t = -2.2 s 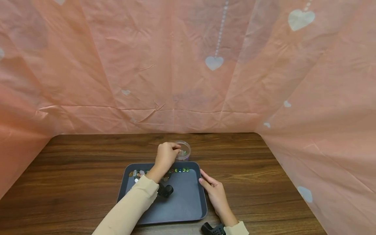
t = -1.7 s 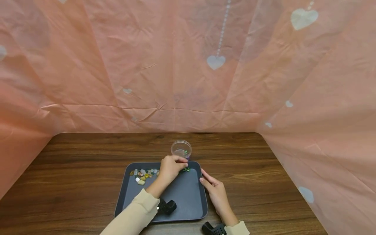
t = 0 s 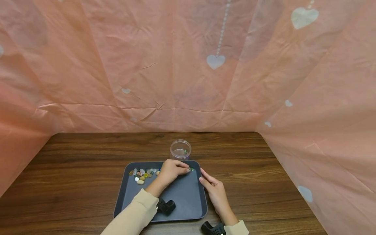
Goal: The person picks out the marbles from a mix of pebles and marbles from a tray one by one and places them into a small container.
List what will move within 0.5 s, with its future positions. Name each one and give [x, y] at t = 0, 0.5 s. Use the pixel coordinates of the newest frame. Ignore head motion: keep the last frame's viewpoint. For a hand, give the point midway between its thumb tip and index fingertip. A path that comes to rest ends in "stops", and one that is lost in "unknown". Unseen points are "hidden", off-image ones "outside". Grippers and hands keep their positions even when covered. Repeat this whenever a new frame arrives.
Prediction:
yellow-green glass marble: [189, 170] [181, 153]
left hand: [193, 169] [184, 153]

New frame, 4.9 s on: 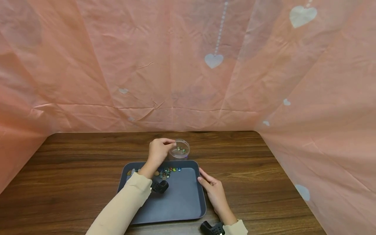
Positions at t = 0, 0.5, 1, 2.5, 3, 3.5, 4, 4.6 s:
yellow swirl glass marble: [175, 170] [175, 170] [175, 170] hidden [175, 170] [180, 170] [174, 158] [175, 148]
left hand: [180, 144] [181, 145] [182, 149] [180, 168] [180, 171] [185, 169] [177, 157] [179, 147]

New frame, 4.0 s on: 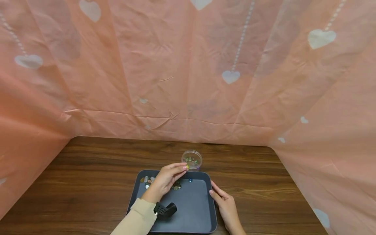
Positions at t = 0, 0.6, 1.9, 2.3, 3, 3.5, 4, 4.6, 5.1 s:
yellow swirl glass marble: [187, 168] [188, 157] hidden hidden hidden hidden hidden hidden hidden
blue glass marble: [190, 181] [190, 181] [190, 181] [191, 178] [193, 181] [193, 167] [188, 156] [189, 157] hidden
left hand: [189, 166] [192, 157] [195, 176] [196, 178] [198, 181] [194, 167] [190, 155] [193, 157] [188, 158]

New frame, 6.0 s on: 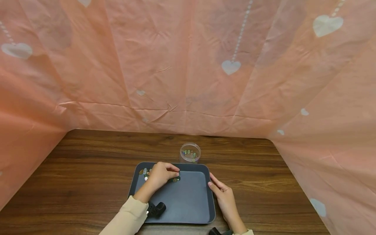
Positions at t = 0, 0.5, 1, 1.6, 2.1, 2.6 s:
dark green glass marble: [179, 179] [179, 179] [182, 176] [179, 153] [185, 149] [191, 153]
left hand: [183, 173] [184, 178] [186, 176] [182, 152] [187, 148] [195, 153]

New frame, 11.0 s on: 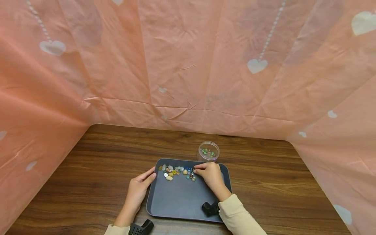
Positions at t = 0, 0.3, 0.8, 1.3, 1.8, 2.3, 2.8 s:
dark amber glass marble: [193, 170] [193, 170] [193, 170] [193, 170] [194, 165] [202, 155] hidden
right hand: [197, 169] [197, 169] [196, 169] [196, 169] [199, 163] [209, 155] unknown

